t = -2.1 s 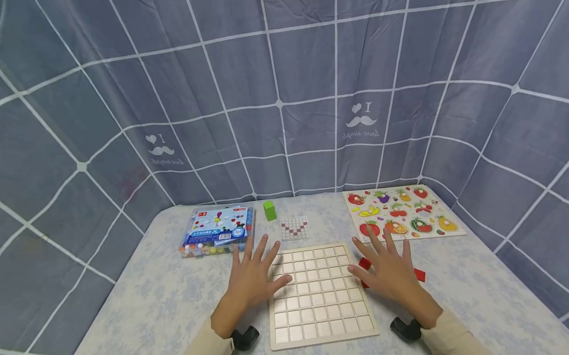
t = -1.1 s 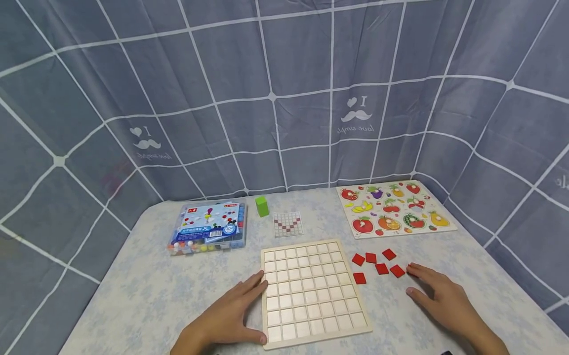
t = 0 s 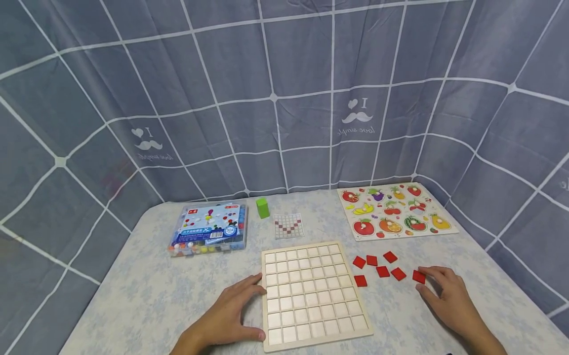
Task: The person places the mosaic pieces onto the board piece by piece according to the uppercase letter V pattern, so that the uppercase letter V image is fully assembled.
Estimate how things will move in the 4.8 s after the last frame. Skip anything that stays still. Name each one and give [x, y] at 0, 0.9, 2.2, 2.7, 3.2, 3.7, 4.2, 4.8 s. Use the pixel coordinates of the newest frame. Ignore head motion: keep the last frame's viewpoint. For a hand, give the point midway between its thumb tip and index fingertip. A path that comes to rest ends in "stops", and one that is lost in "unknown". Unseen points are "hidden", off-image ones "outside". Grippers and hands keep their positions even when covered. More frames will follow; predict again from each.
red square mosaic tile: [419, 277] [418, 278] [334, 243] [283, 265] [277, 276] stops
right hand: [416, 280] [421, 283] [334, 245] [284, 266] [275, 277] stops

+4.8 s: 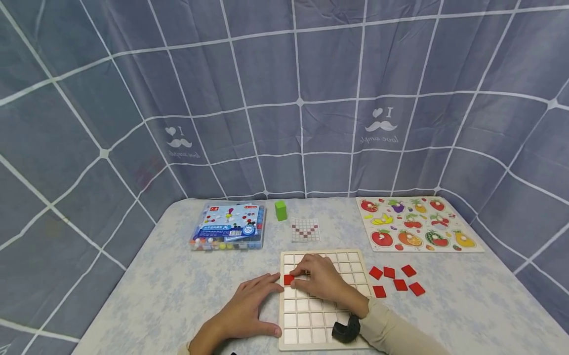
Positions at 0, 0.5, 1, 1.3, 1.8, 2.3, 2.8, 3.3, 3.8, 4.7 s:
red square mosaic tile: [409, 270] [409, 270] [409, 270] [409, 270] [409, 270] [408, 270] [405, 268] [406, 266] [401, 261] [316, 279]
right hand: [287, 281] [286, 281] [288, 279] [313, 278] [400, 263] [406, 272] [407, 272] [406, 269] [400, 264] [315, 281]

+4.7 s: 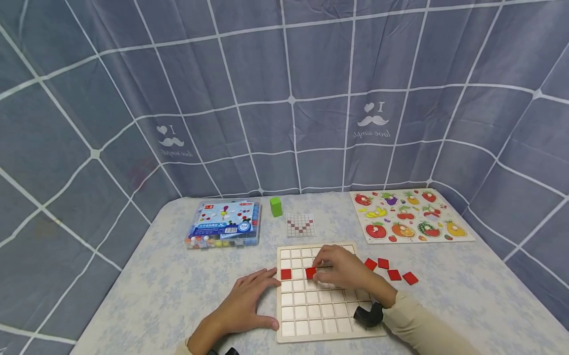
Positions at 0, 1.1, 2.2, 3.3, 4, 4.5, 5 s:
red square mosaic tile: [311, 273] [298, 285] stops
right hand: [311, 275] [299, 289] [298, 289] [339, 270] [411, 282] stops

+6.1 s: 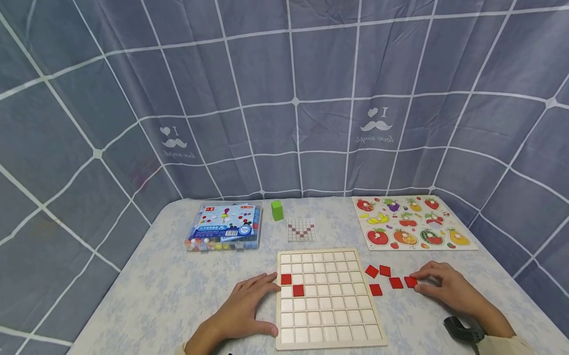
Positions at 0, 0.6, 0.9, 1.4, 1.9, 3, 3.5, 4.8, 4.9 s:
red square mosaic tile: [411, 281] [396, 267] [369, 262] [322, 279] [313, 300] stops
right hand: [410, 285] [394, 271] [368, 264] [320, 284] [311, 305] stops

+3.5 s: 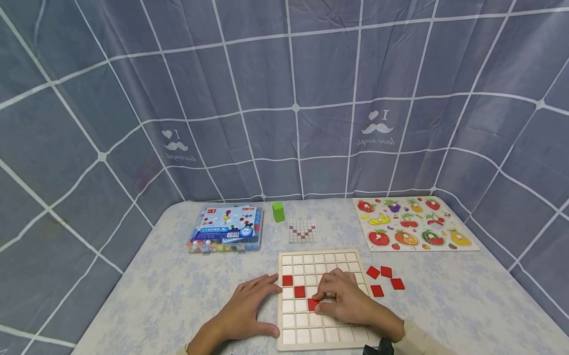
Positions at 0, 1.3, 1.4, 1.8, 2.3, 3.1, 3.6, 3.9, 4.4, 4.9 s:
red square mosaic tile: [397, 284] [397, 284] [397, 284] [397, 284] [397, 284] [397, 283] [397, 284] [408, 329] stops
right hand: [312, 309] [311, 307] [311, 306] [319, 293] [388, 269] [397, 288] [397, 287] [399, 281] [399, 304] [403, 330]

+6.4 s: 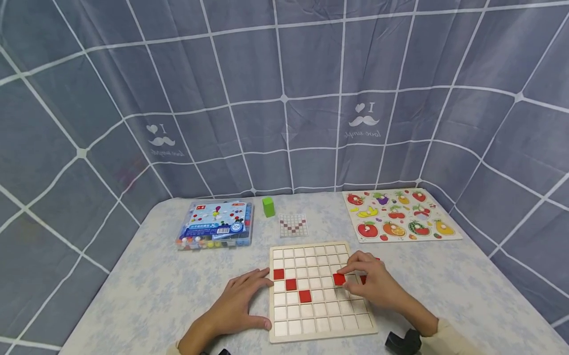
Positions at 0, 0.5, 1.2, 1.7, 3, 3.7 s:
red square mosaic tile: [339, 279] [321, 308] stops
right hand: [338, 282] [319, 312] [317, 311] [316, 310] [373, 264] [374, 265]

